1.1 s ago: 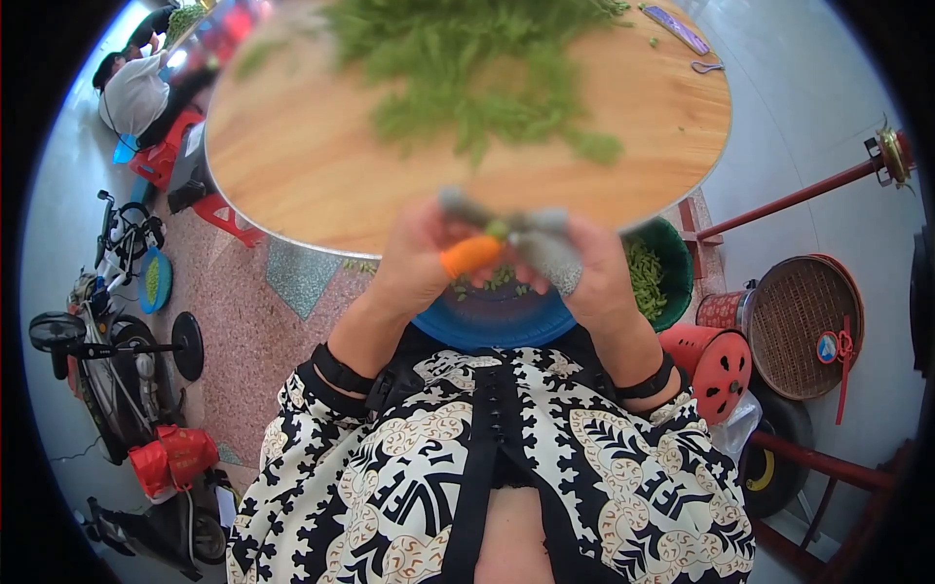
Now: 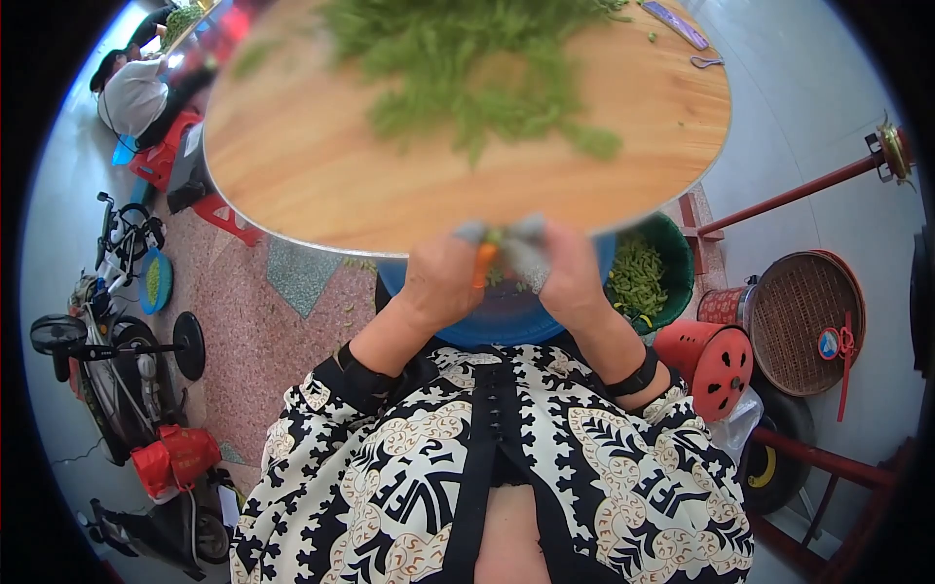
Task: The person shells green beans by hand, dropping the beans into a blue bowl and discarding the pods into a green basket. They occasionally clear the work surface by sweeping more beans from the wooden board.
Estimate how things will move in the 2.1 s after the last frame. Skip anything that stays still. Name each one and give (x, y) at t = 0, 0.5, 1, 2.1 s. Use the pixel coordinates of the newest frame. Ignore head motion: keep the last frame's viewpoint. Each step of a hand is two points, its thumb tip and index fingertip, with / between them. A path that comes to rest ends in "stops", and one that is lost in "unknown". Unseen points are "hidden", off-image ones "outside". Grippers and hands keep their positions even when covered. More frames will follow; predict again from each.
left hand: (484, 250)/(481, 230) (493, 242)/(491, 237) (500, 254)/(493, 246) (491, 258)/(497, 256)

